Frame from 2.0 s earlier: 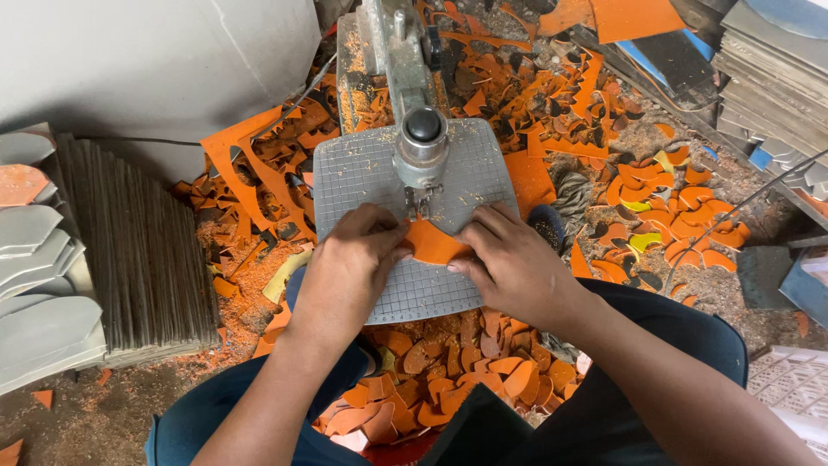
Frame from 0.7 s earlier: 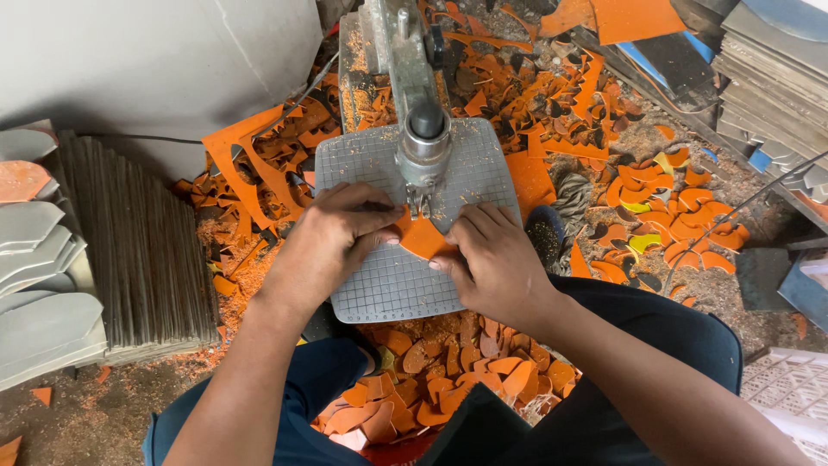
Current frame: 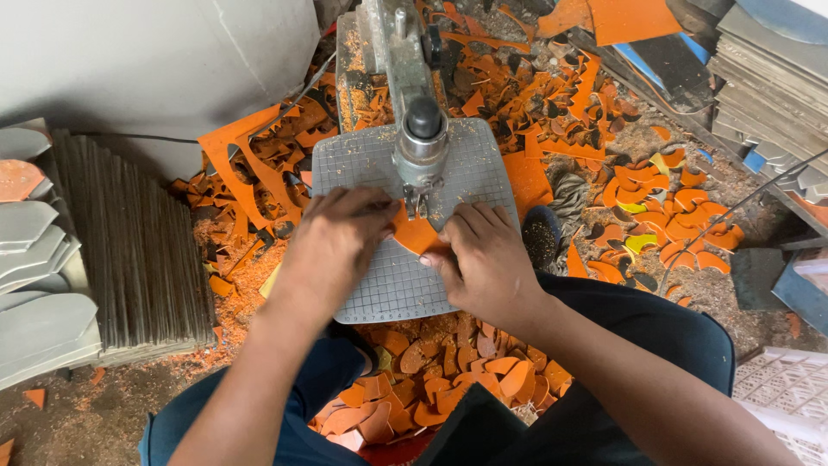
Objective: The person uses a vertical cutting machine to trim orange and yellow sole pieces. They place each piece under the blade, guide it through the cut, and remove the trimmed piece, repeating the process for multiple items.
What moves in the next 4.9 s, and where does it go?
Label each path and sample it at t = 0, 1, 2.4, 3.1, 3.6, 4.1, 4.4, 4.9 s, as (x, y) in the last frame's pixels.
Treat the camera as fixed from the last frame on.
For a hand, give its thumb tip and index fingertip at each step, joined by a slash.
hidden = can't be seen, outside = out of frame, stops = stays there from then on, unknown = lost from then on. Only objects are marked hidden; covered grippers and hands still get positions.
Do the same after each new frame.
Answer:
curved orange sole piece: (417, 233) (416, 227) (409, 217) (404, 210) stops
left hand: (380, 237)/(395, 211) (400, 237)/(393, 199) (406, 226)/(394, 182) (404, 219)/(400, 177) (400, 210)/(401, 178) (418, 251)/(384, 196) (418, 241)/(390, 197) (415, 240)/(391, 200)
right hand: (431, 256)/(448, 246) (425, 249)/(442, 236) (404, 244)/(448, 201) (404, 239)/(440, 188) (401, 235)/(444, 195) (459, 223)/(446, 182) (462, 213)/(437, 193) (461, 212)/(440, 196)

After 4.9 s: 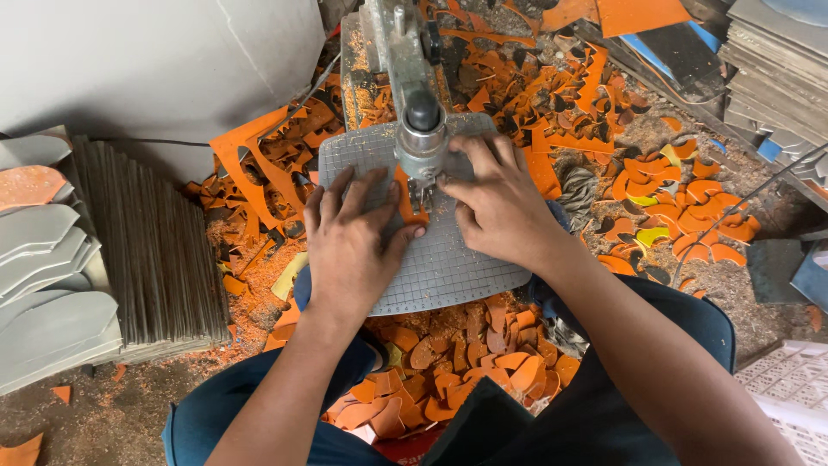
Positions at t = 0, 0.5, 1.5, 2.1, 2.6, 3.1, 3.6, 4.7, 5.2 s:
curved orange sole piece: (406, 203) (406, 199) (404, 193) (405, 188) (450, 163) (649, 161) hidden hidden hidden
curved orange sole piece: hidden hidden hidden hidden hidden hidden hidden (541, 188) (475, 242)
left hand: (421, 235)/(396, 197) (418, 234)/(399, 192) (410, 228)/(399, 182) (403, 220)/(390, 174) (362, 177)/(358, 169) (357, 193)/(354, 182) (394, 226)/(389, 222) (401, 242)/(389, 229) (407, 258)/(404, 248)
right hand: (466, 207)/(445, 191) (467, 205)/(447, 188) (469, 205)/(453, 188) (464, 199)/(454, 174) (458, 183)/(467, 172) (629, 185)/(672, 148) (493, 276)/(517, 270) (542, 172)/(551, 161) (506, 228)/(506, 215)

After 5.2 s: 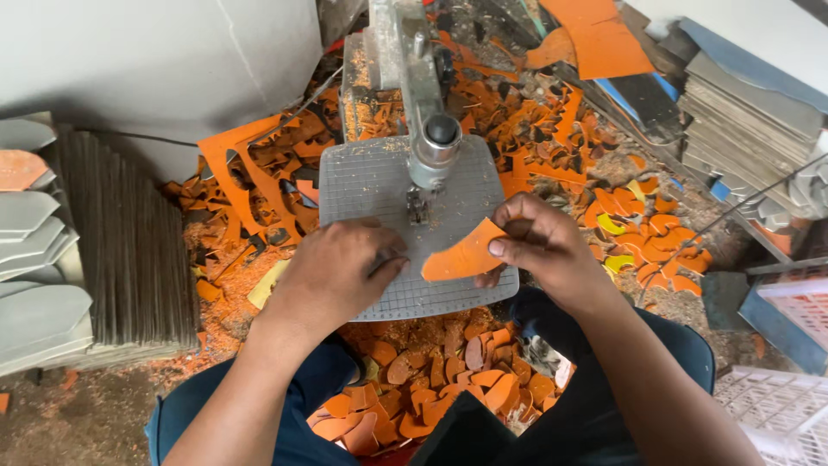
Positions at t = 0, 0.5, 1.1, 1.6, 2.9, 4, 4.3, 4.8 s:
curved orange sole piece: (464, 255) (430, 260) (435, 265) (447, 273) (425, 271) (430, 251) (430, 250) (433, 262)
left hand: (399, 267)/(396, 258) (401, 277)/(395, 262) (418, 298)/(386, 271) (413, 298)/(398, 289) (384, 269)/(376, 259) (401, 254)/(393, 245) (399, 252)/(394, 240) (401, 267)/(385, 252)
right hand: (494, 243)/(495, 232) (419, 312)/(433, 282) (458, 280)/(460, 246) (485, 281)/(482, 270) (439, 309)/(441, 260) (444, 287)/(444, 241) (443, 285)/(443, 240) (453, 292)/(452, 246)

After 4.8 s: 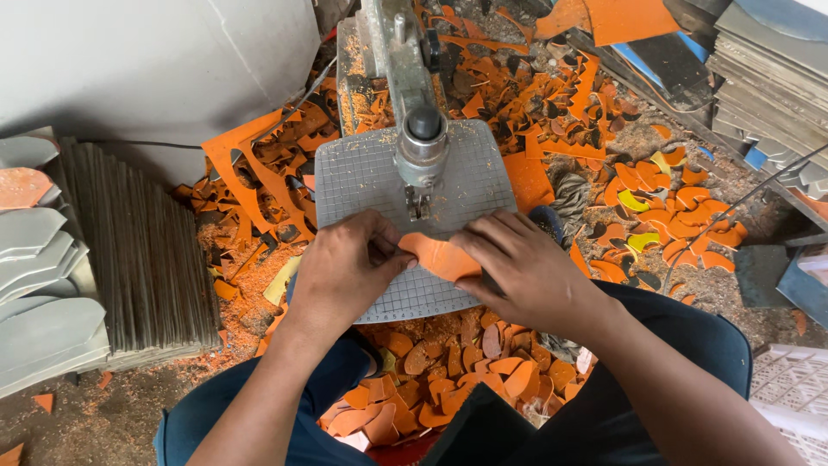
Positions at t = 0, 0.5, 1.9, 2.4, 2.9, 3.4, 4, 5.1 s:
curved orange sole piece: (440, 256) (443, 262) (445, 260) (436, 250) (435, 244) stops
left hand: (407, 263)/(390, 248) (432, 265)/(419, 253) (404, 242)/(406, 244) (417, 263)/(400, 228) (417, 253)/(401, 220) (415, 249)/(401, 218) (414, 248)/(401, 216) (404, 238)/(403, 223)
right hand: (461, 287)/(458, 239) (464, 285)/(458, 238) (469, 296)/(455, 235) (455, 292)/(454, 236) (452, 279)/(451, 232) (451, 278)/(450, 232) (446, 273)/(455, 232) (431, 273)/(454, 233)

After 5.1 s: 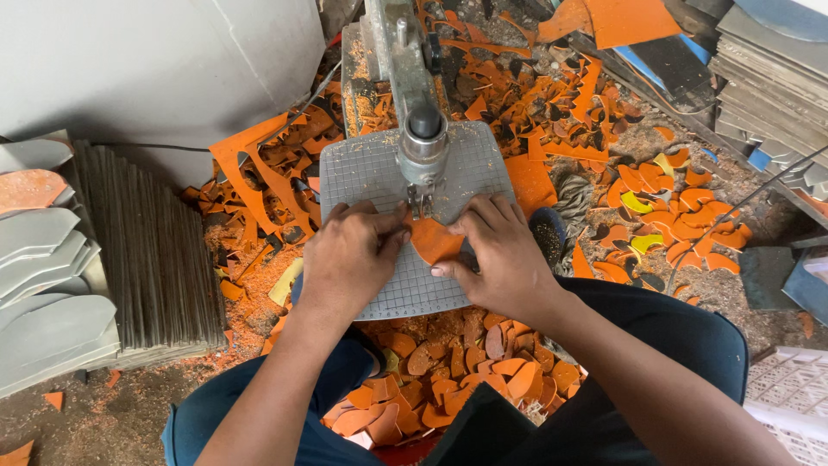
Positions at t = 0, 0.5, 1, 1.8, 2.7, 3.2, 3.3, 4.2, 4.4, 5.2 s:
curved orange sole piece: (433, 239) (428, 236) (425, 234) (422, 231) (417, 228) (414, 227) (413, 224) (407, 220) (407, 218) (403, 210)
left hand: (407, 237)/(406, 223) (424, 253)/(405, 204) (420, 254)/(403, 199) (409, 246)/(401, 189) (407, 236)/(404, 182) (424, 256)/(400, 202) (426, 255)/(402, 199) (419, 254)/(402, 192) (419, 252)/(402, 192) (411, 241)/(400, 187)
right hand: (433, 272)/(456, 233) (426, 272)/(454, 232) (418, 272)/(448, 234) (405, 266)/(442, 231) (400, 260)/(439, 227) (439, 255)/(450, 214) (440, 242)/(448, 206) (432, 239)/(442, 195) (432, 238)/(442, 196) (462, 213)/(448, 193)

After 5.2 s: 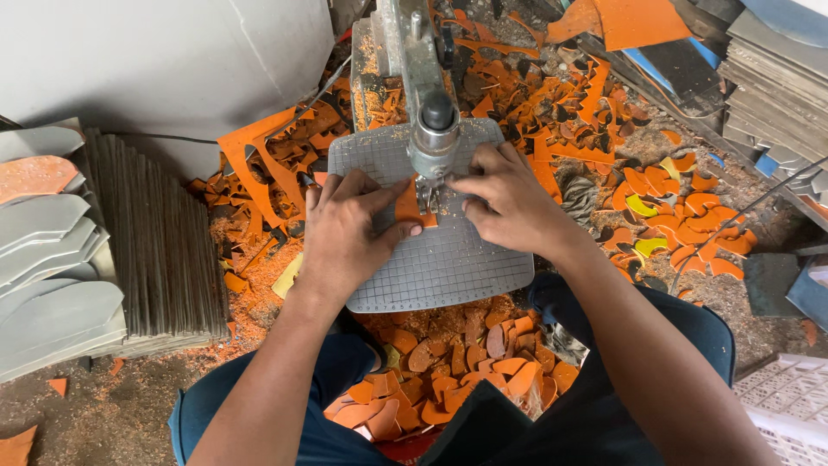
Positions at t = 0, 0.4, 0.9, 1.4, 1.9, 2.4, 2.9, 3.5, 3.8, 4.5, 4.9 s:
curved orange sole piece: (409, 206) (408, 202) (407, 198) (406, 192) (404, 190) (404, 186) (399, 160) (461, 171) (636, 184) hidden hidden
left hand: (417, 236)/(407, 182) (415, 234)/(406, 182) (414, 229)/(403, 181) (411, 223)/(400, 181) (410, 217)/(399, 175) (410, 213)/(399, 173) (400, 177)/(389, 145) (367, 194)/(366, 177) (366, 202)/(366, 188) (401, 234)/(387, 224) (403, 236)/(385, 228)
right hand: (468, 210)/(454, 190) (479, 208)/(454, 190) (481, 206)/(457, 189) (478, 207)/(453, 183) (480, 206)/(458, 187) (480, 203)/(458, 183) (469, 189)/(459, 162) (496, 184)/(491, 176) (638, 202)/(680, 175) (395, 293)/(407, 274) (392, 313)/(395, 295)

